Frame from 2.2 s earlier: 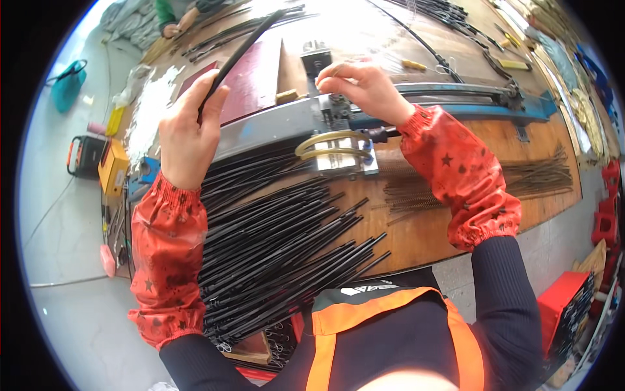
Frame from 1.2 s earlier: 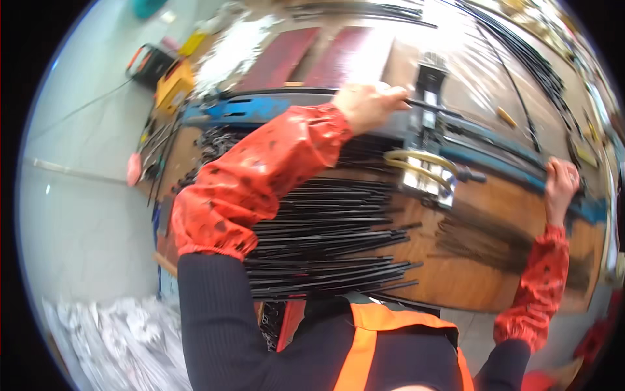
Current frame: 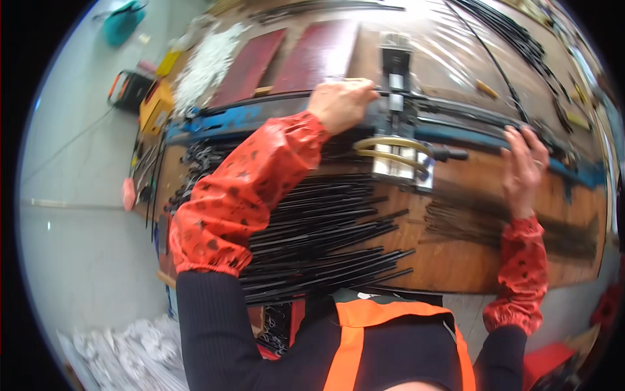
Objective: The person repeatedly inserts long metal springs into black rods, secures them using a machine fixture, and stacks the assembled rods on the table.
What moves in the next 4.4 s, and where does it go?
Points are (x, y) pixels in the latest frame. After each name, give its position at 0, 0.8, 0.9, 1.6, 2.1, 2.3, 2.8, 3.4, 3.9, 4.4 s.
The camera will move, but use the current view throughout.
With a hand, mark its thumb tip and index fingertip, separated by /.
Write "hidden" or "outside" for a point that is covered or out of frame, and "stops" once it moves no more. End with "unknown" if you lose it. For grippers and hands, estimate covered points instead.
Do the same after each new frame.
black rod: (305, 94) (311, 82) (273, 67) hidden hidden hidden hidden hidden hidden hidden
black rod: hidden hidden hidden (280, 242) (321, 235) (348, 235) (468, 162) (499, 146) (484, 138) (440, 124)
long metal spring: hidden hidden hidden hidden (503, 242) (514, 247) (555, 237) (571, 224) (564, 207) (525, 193)
left hand: (373, 95)/(368, 90) (366, 82)/(362, 78) (330, 66)/(334, 60) (335, 232)/(330, 231) (374, 237)/(378, 230) (384, 243)/(389, 237) (466, 176)/(494, 171) (504, 166)/(519, 163) (489, 154)/(510, 150) (444, 134)/(473, 130)
right hand: (507, 149)/(508, 133) (452, 200)/(467, 194) (437, 251)/(438, 243) (440, 221)/(435, 216) (428, 232)/(424, 223) (432, 246)/(434, 225) (515, 204)/(528, 186) (551, 193)/(561, 182) (549, 199)/(556, 182) (517, 197)/(522, 188)

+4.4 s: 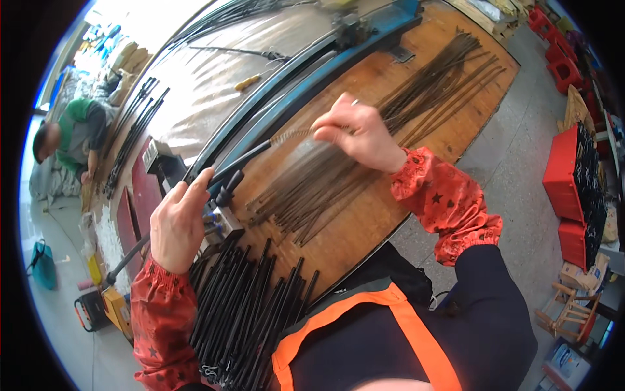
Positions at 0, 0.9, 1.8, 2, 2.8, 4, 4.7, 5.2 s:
black rod: (186, 200) (109, 224) (131, 278) (129, 277) (135, 272) (154, 241) (157, 232) (159, 232)
long metal spring: (317, 130) (216, 80) (121, 150) (124, 147) (123, 165) (263, 101) (217, 144) hidden
black machine lever handle: (232, 183) (232, 183) (232, 183) (232, 183) (232, 183) (232, 183) (232, 183) (248, 179)
left hand: (199, 197)/(209, 169) (113, 223)/(105, 214) (133, 274)/(130, 270) (131, 272)/(128, 268) (137, 265)/(133, 259) (181, 194)/(180, 196) stops
right hand: (314, 143)/(310, 131) (291, 121)/(288, 111) (165, 202)/(169, 195) (168, 202)/(172, 193) (169, 200)/(170, 198) (307, 59)/(310, 55) (275, 137)/(259, 132) (255, 176)/(248, 169)

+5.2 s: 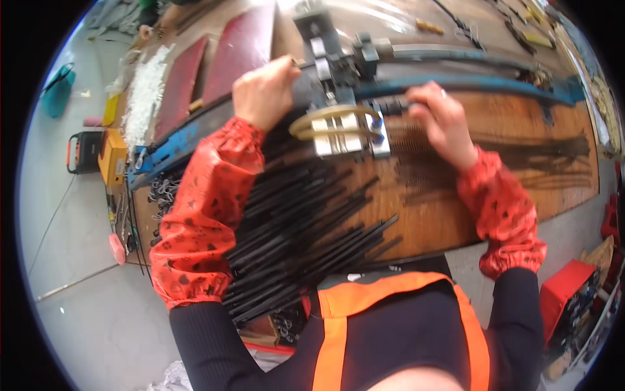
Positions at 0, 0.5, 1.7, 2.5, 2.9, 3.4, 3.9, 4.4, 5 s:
black rod: (239, 93) (196, 90) hidden hidden hidden hidden hidden hidden hidden
black rod: hidden hidden (263, 199) (247, 170) (309, 85) (309, 66) (239, 46) (187, 40) (159, 123)
long metal spring: hidden hidden (494, 168) (464, 173) (511, 133) (495, 124) (459, 110) (396, 33) outside
black machine lever handle: (402, 106) (409, 86) stops
left hand: (295, 70)/(292, 66) (224, 67)/(225, 65) (343, 183)/(333, 181) (315, 182)/(315, 174) (322, 93)/(378, 60) (336, 78)/(361, 59) (303, 84)/(332, 66) (201, 42)/(200, 16) (166, 125)/(159, 103)
right hand: (411, 108)/(411, 97) (414, 207)/(405, 195) (382, 167)/(385, 164) (346, 178)/(339, 165) (436, 107)/(448, 76) (443, 101)/(450, 75) (389, 97)/(406, 84) (429, 62)/(424, 55) (286, 47)/(287, 45)

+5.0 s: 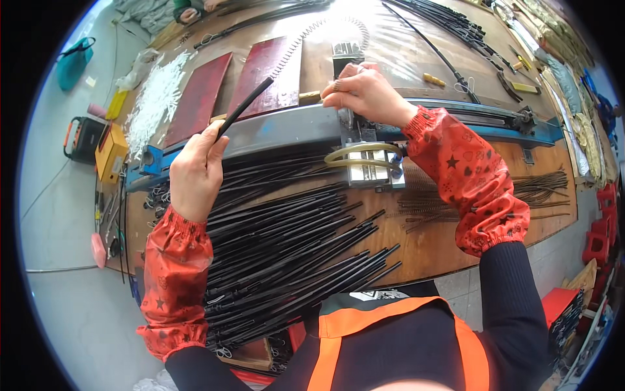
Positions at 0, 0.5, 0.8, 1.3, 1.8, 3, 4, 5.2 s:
black rod: (217, 135) (223, 142) (263, 114) (264, 114) (257, 117) hidden hidden (237, 42)
black rod: hidden hidden hidden hidden hidden (260, 207) (325, 219) (387, 104)
long metal spring: (330, 20) (396, 91) (433, 102) (427, 101) (395, 103) hidden hidden hidden
long metal spring: hidden hidden hidden hidden hidden (471, 204) (483, 207) (501, 160)
left hand: (223, 138)/(221, 117) (259, 130)/(268, 113) (327, 107)/(317, 100) (334, 107)/(319, 109) (327, 106)/(323, 98) (290, 209)/(282, 201) (359, 216)/(358, 213) (389, 115)/(422, 102)
right hand: (328, 101)/(326, 98) (468, 100)/(467, 100) (483, 107)/(485, 106) (480, 108)/(481, 105) (437, 150)/(436, 133) (407, 217)/(408, 213) (403, 205)/(403, 203) (477, 144)/(491, 123)

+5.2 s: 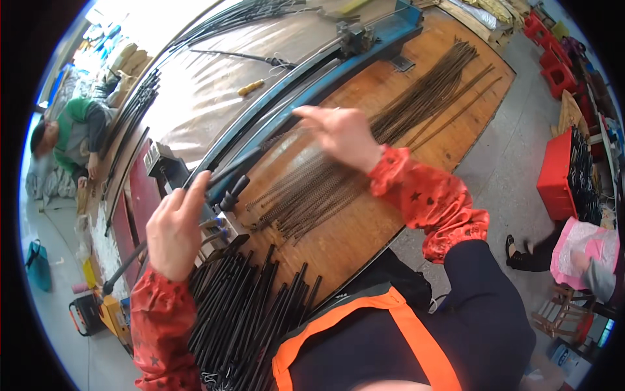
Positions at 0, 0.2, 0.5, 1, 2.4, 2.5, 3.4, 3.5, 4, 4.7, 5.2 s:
black rod: (181, 207) (174, 222) (172, 231) (116, 253) (152, 248) (155, 244) (157, 241) (158, 241) (137, 236) hidden hidden
black rod: hidden hidden hidden hidden hidden hidden hidden hidden hidden (198, 293) (238, 289)
long metal spring: (337, 122) (299, 141) (276, 153) (162, 93) (262, 108) (262, 107) hidden hidden hidden hidden hidden
long metal spring: hidden hidden hidden hidden hidden hidden hidden hidden hidden (338, 177) (355, 175)
left hand: (193, 207)/(203, 174) (183, 221)/(194, 188) (189, 228)/(195, 199) (119, 249)/(113, 244) (178, 205)/(174, 208) (179, 200)/(175, 206) (181, 206)/(177, 210) (179, 206)/(176, 206) (148, 220)/(147, 217) (213, 271)/(209, 274) (270, 263)/(262, 265)
right hand: (299, 133)/(294, 102) (283, 162)/(271, 134) (260, 174)/(247, 152) (204, 162)/(203, 158) (304, 67)/(307, 62) (304, 66)/(307, 62) (259, 186)/(249, 178) (265, 188)/(255, 182) (309, 243)/(303, 242) (289, 224)/(295, 222) (293, 241)/(284, 233)

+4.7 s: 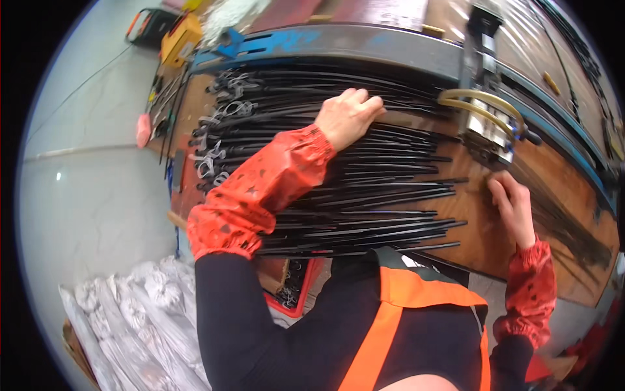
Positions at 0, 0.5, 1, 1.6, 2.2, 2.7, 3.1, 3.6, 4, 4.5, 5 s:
black rod: (337, 108) (408, 162) (524, 127) (533, 118) (506, 91) outside (315, 13) (309, 25) (368, 28) (369, 26) (385, 30)
long metal spring: (557, 220) (546, 226) (561, 219) (566, 191) (544, 156) (561, 30) outside (518, 71) (537, 99) (528, 88) hidden
left hand: (383, 114)/(373, 110) (452, 182)/(445, 176) (523, 152)/(549, 151) (534, 129)/(548, 131) (503, 99)/(526, 99) outside (330, 13)/(327, 5) (342, 24)/(343, 14) (452, 50)/(436, 44) stops
right hand: (493, 182)/(493, 186) (486, 197)/(490, 185) (557, 187)/(574, 176) (573, 176)/(585, 171) (548, 171)/(569, 158) (531, 86)/(525, 79) (459, 46)/(459, 41) (562, 104)/(560, 100) (584, 140)/(586, 138) (569, 142)/(572, 124) (522, 145)/(526, 129)

